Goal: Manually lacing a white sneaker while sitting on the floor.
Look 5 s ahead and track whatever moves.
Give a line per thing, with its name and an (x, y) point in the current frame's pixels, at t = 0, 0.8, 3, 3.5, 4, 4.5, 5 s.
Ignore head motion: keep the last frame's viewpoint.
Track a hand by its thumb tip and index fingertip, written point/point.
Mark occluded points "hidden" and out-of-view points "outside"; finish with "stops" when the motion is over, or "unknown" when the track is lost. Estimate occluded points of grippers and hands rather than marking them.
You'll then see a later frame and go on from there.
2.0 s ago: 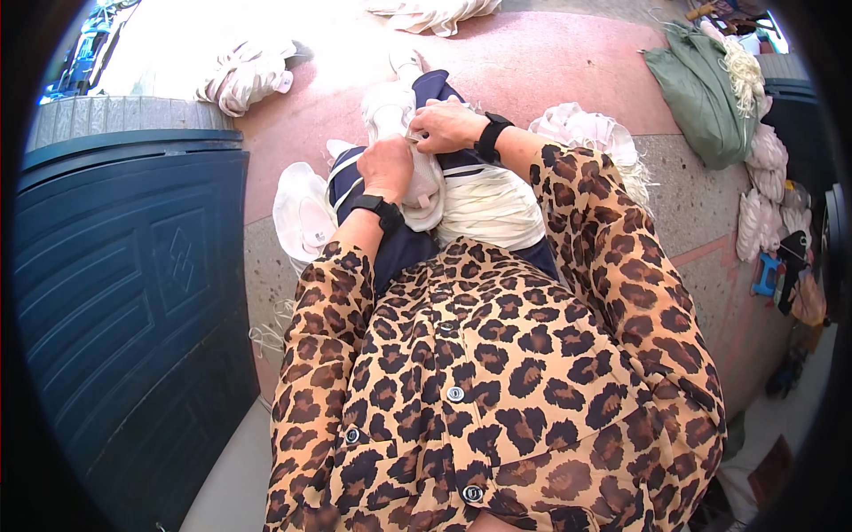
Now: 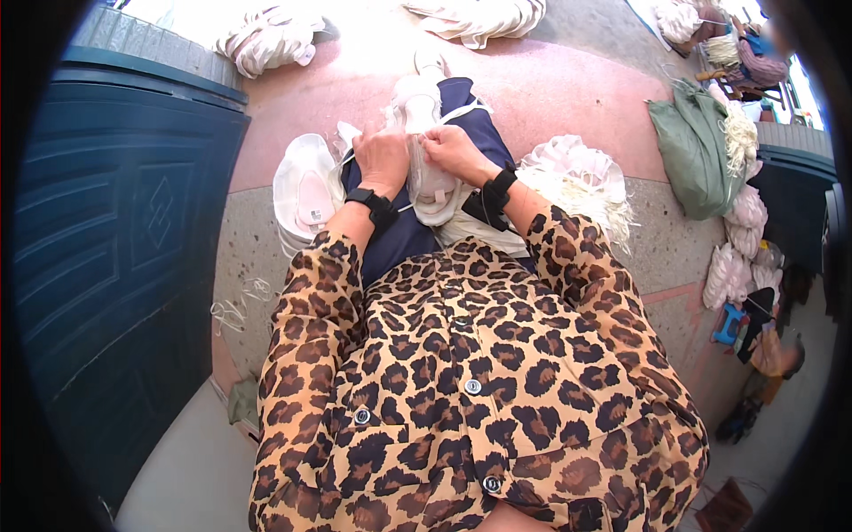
white shoelace: (413, 133) (420, 129) (481, 82) (455, 67) (429, 128) (406, 135) (404, 136)
left hand: (412, 137)/(402, 141) (415, 153)/(415, 133) (426, 114)/(433, 107) (421, 108)/(423, 94) (115, 136)/(111, 157) (356, 134)/(363, 139) (386, 153)/(386, 157)

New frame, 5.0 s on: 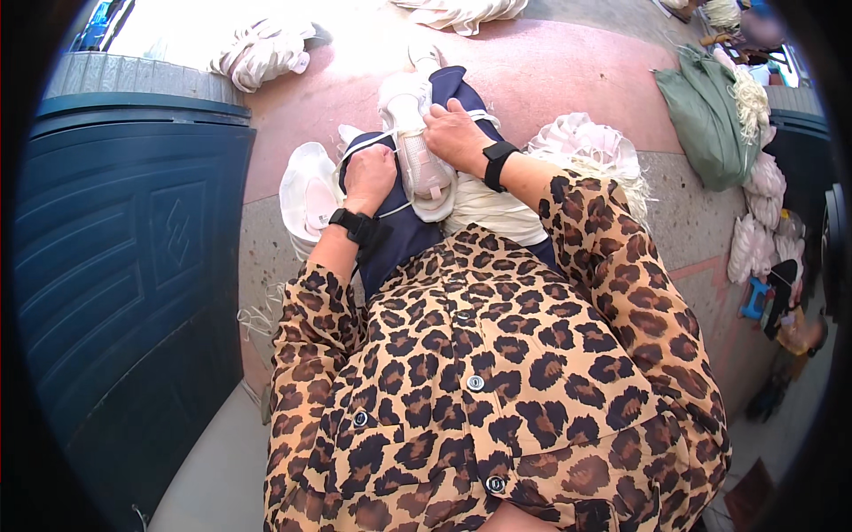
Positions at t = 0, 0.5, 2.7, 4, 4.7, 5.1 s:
left hand: (388, 151)/(389, 155) (395, 145)/(393, 149) (384, 135)/(388, 133) (213, 91)/(219, 100) (394, 153)/(394, 160) (388, 160)/(392, 167)
right hand: (440, 143)/(439, 141) (436, 135)/(445, 132) (467, 90)/(458, 93) unknown

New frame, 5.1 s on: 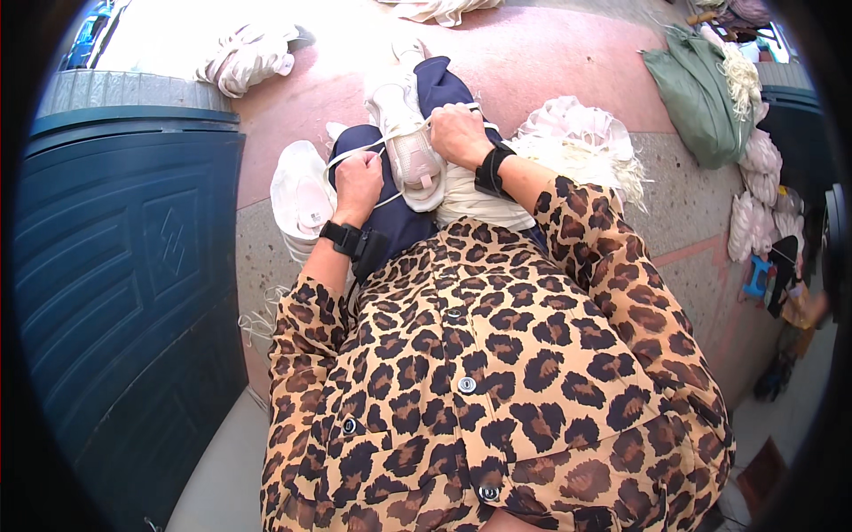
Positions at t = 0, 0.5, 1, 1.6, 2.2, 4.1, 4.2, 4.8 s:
white shoelace: (403, 136) (403, 132) (406, 130) (400, 129) (420, 122) (413, 131) (414, 131) (413, 140)
left hand: (376, 156)/(381, 163) (389, 147)/(380, 151) (383, 152)/(382, 146) (378, 94)/(383, 94) (392, 156)/(391, 156) (413, 157)/(417, 149) (411, 159)/(417, 151) (407, 170)/(416, 160)
right hand: (438, 129)/(437, 126) (434, 133)/(433, 132) (436, 136)/(438, 135) (427, 141)/(430, 140) (433, 16)/(437, 28) (425, 129)/(424, 127) (427, 129)/(427, 128) (420, 144)/(416, 142)

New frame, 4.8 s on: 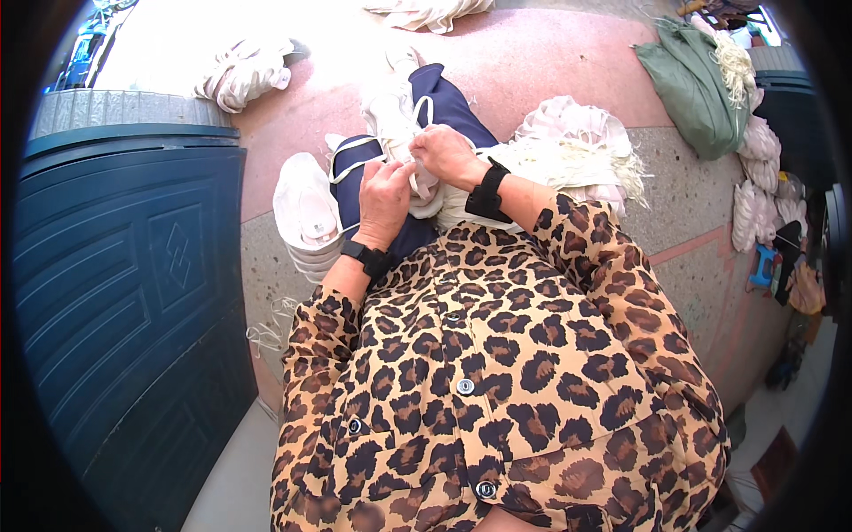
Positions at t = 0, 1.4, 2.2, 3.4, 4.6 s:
white shoelace: (410, 148) (375, 157) (359, 168) (412, 135) (365, 161)
left hand: (405, 177)/(413, 167) (240, 193)/(244, 194) (170, 273)/(168, 269) (411, 139)/(409, 136) (166, 220)/(171, 198)
right hand: (417, 152)/(414, 150) (433, 110)/(432, 111) (432, 148)/(414, 140) (433, 131)/(422, 124) (429, 131)/(425, 127)

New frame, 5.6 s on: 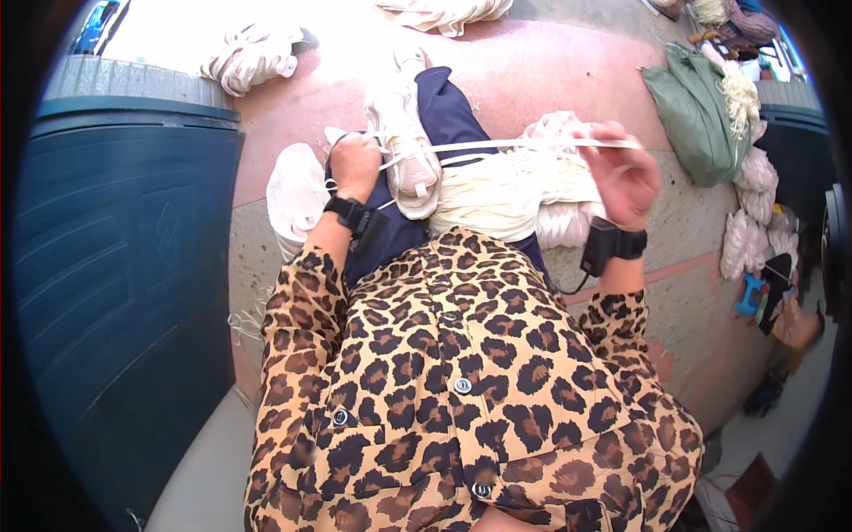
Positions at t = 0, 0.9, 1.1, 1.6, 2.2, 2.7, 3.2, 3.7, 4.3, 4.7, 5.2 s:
white shoelace: (439, 148) (403, 156) (400, 158) (407, 153) (408, 150) (407, 147) (426, 141) (406, 134) (448, 126) (397, 152) (390, 152)
left hand: (369, 138)/(363, 146) (174, 192)/(182, 183) (218, 166)/(220, 163) (374, 172)/(372, 174) (388, 162)/(379, 167) (388, 166)/(383, 168) (418, 151)/(412, 149) (407, 113)/(400, 113) (416, 124)/(410, 115) (374, 154)/(378, 134) (381, 141)/(376, 130)
right hand: (633, 156)/(632, 159) (648, 147)/(644, 133) (593, 128)/(591, 109) (444, 156)/(445, 158) (445, 149)/(445, 146) (442, 145)/(440, 144) (437, 157)/(442, 155) (424, 152)/(423, 149) outside (405, 137)/(412, 154) (407, 164)/(408, 164)

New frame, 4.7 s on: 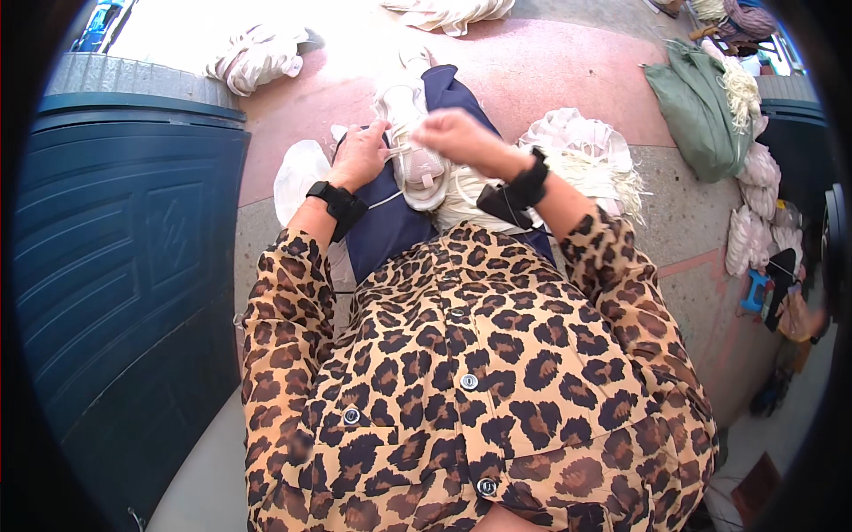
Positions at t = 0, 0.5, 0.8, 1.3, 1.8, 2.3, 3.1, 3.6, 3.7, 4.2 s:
white shoelace: (405, 146) (398, 146) (426, 103) (427, 95) (400, 89) (403, 148) (410, 149) (413, 145) (414, 142) (415, 134)
left hand: (381, 149)/(385, 129) (389, 136)/(383, 125) (389, 135)/(386, 123) (429, 134)/(437, 125) (390, 107)/(400, 108) (342, 137)/(349, 137) (383, 167)/(379, 169) (394, 167)/(394, 168) (397, 163)/(393, 168) (390, 158)/(388, 156)
right hand: (414, 130)/(420, 147) (415, 158)/(416, 159) (501, 33)/(488, 47) (498, 6)/(478, 18) outside (460, 146)/(455, 146) (453, 150)/(450, 146) (449, 150)/(446, 150) (450, 151)/(448, 150) (450, 139)/(449, 140)

